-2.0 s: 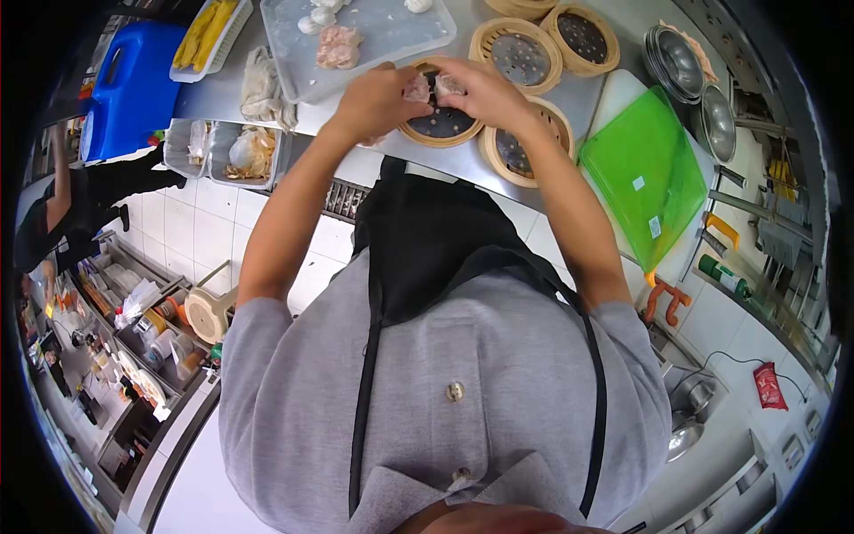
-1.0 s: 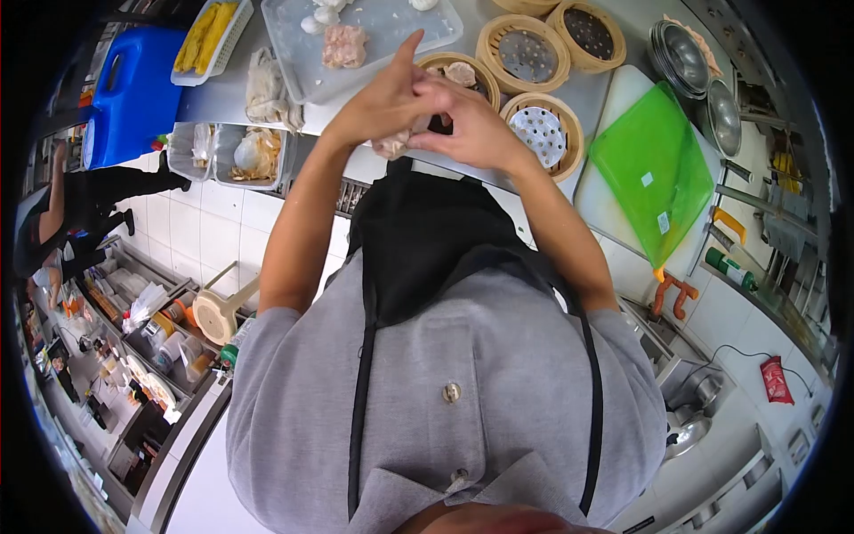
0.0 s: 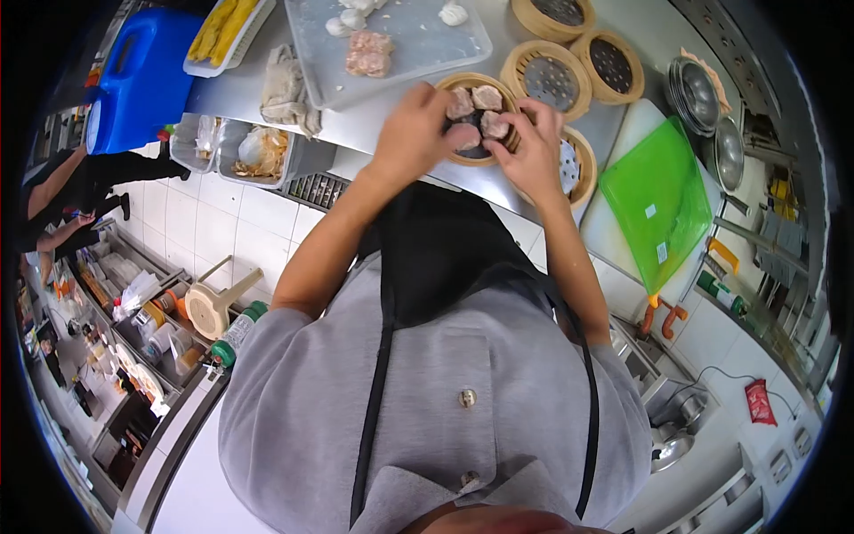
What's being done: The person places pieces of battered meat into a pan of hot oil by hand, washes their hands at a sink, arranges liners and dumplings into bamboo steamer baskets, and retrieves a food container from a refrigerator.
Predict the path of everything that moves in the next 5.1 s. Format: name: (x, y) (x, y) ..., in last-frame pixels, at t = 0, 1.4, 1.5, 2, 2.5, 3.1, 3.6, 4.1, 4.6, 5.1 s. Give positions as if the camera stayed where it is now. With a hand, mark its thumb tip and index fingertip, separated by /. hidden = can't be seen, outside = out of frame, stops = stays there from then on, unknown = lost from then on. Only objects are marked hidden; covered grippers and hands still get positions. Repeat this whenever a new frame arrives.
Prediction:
clump of four pink dumplings: (368, 55) (585, 64) (569, 53) (561, 64) (566, 70) (539, 65) (567, 71) (558, 85) (553, 73) (553, 73)
left hand: (453, 122)/(438, 93) (559, 37)/(557, 36) (575, 60)/(566, 38) (563, 80)/(571, 54) (565, 86)/(570, 57) (581, 25)/(562, 41) (569, 92)/(579, 60) (550, 96)/(566, 74) outside outside
right hand: (498, 137)/(506, 118) (615, 49)/(598, 45) (605, 50)/(594, 43) (573, 82)/(579, 51) (573, 81)/(580, 59) (559, 91)/(570, 53) (579, 88)/(594, 65) (568, 104)/(577, 85) (559, 79)/(572, 73) (508, 27)/(522, 24)

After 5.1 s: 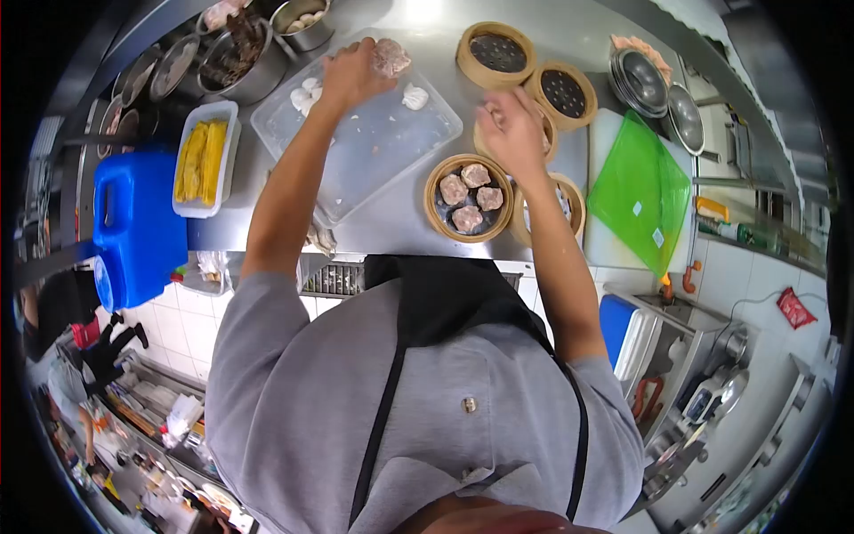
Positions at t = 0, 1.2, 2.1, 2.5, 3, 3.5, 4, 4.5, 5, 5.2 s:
large clump of pink dumplings: (388, 57) (568, 211) (528, 238) (550, 229) (579, 218) (579, 213) (591, 215) (576, 230) stops
left hand: (391, 86)/(373, 53) (570, 206)/(582, 176) (550, 210)/(538, 187) (583, 193)/(560, 196) (561, 183)/(557, 195) (559, 171)/(558, 181) (572, 219)/(568, 191) (554, 236)/(552, 209) (554, 242)/(548, 227) (552, 249)/(543, 230)
right hand: (476, 110)/(486, 101) (575, 206)/(579, 179) (569, 207)/(579, 190) (582, 204)/(570, 204) (582, 193)/(571, 202) (588, 185)/(576, 198) (599, 206)/(588, 184) (574, 229)/(577, 207) (571, 236)/(581, 229) (572, 240)/(582, 233)

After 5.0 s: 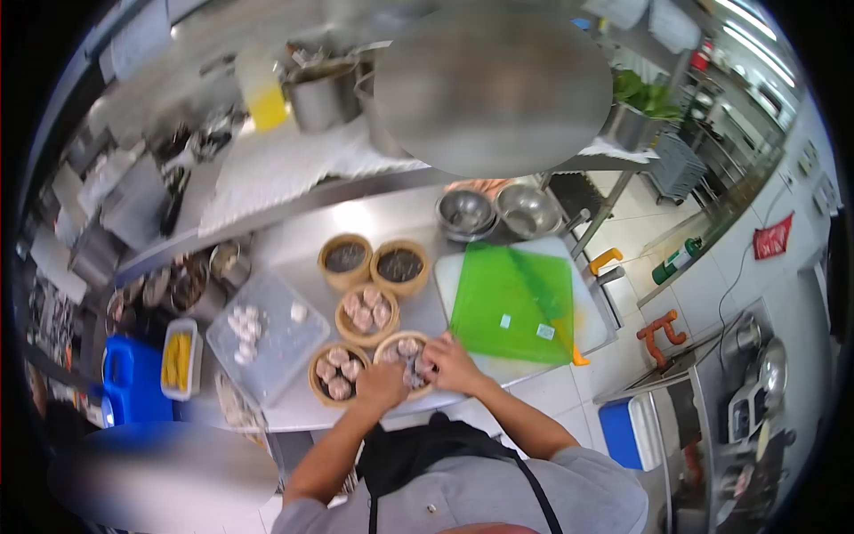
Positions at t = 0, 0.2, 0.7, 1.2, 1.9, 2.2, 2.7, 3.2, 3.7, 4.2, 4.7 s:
large clump of pink dumplings: (407, 364) (410, 363) (380, 376) (348, 388) (328, 381) (338, 369) (368, 342) (387, 338) hidden hidden hidden
pink dumpling: hidden hidden hidden hidden hidden hidden hidden hidden (374, 294) (386, 262) (380, 263)
pink dumpling: hidden hidden hidden hidden hidden hidden hidden hidden (402, 287) (396, 253) (391, 253)
left hand: (405, 381)/(399, 372) (408, 387)/(397, 376) (393, 348)/(390, 338) (352, 401)/(343, 381) (321, 394)/(321, 372) (334, 380)/(333, 360) (367, 353)/(360, 334) (385, 350)/(381, 329) (384, 299)/(373, 281) (384, 263)/(375, 246) (305, 321)/(300, 294)
right hand: (425, 371)/(429, 362) (426, 374)/(428, 365) (398, 397)/(396, 378) (356, 398)/(355, 379) (333, 393)/(339, 373) (343, 378)/(347, 359) (375, 352)/(375, 334) (399, 345)/(392, 326) (404, 293)/(399, 276) (403, 253)/(393, 243) (397, 266)/(394, 251)

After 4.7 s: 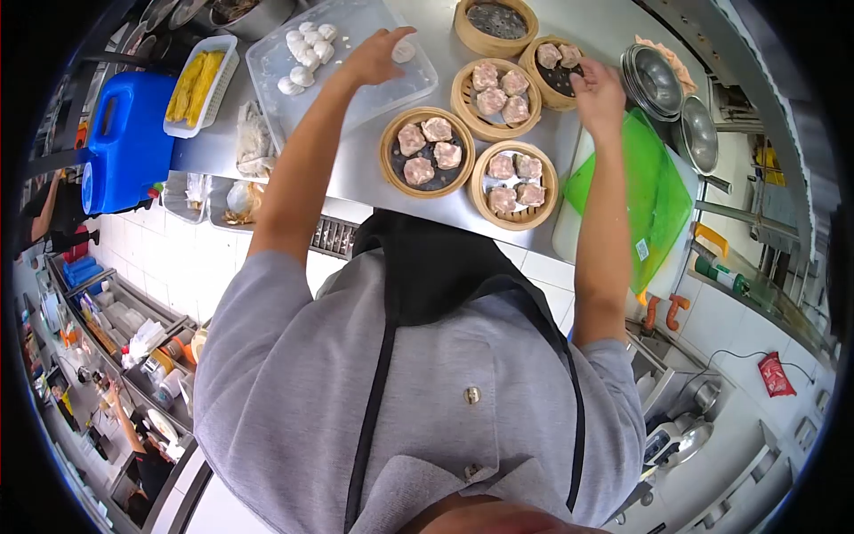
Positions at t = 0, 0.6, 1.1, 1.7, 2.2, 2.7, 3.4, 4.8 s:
steel refrigerator door: hidden hidden hidden hidden (334, 521) (334, 521) outside outside
left hand: (400, 66)/(412, 31) (432, 41)/(439, 19) (359, 111)/(349, 88) (507, 362)/(506, 357) (496, 491)/(500, 488) outside outside outside
right hand: (575, 76)/(581, 59) (562, 215)/(573, 208) (530, 342)/(540, 337) (464, 496)/(465, 495) (407, 533)/(403, 532) outside outside outside

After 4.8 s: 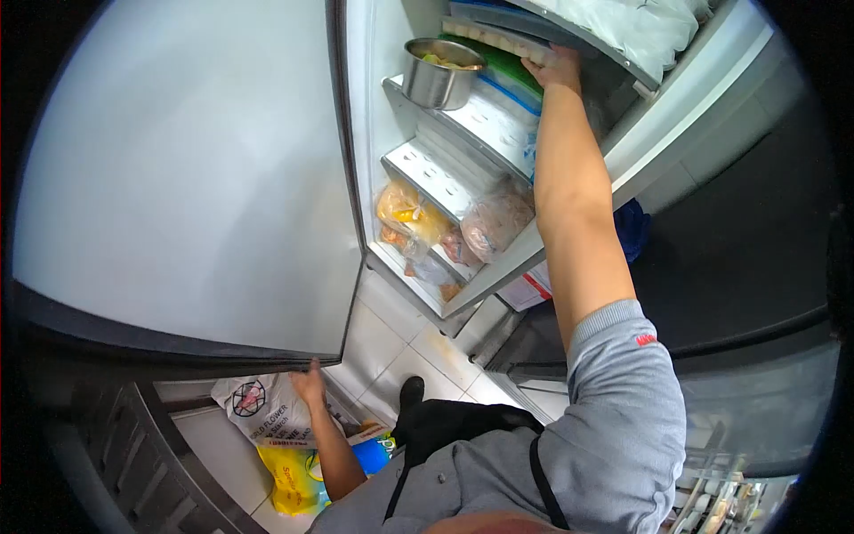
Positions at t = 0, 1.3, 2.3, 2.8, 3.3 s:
steel refrigerator door: (194, 187) (296, 181) hidden hidden hidden
lidded plastic container of dumplings: (500, 36) (574, 458) outside outside outside
left hand: (315, 359)/(296, 355) (335, 376)/(317, 363) (658, 508)/(654, 506) outside (717, 530)/(717, 528)
right hand: (549, 42)/(547, 43) (595, 458)/(568, 446) outside outside outside

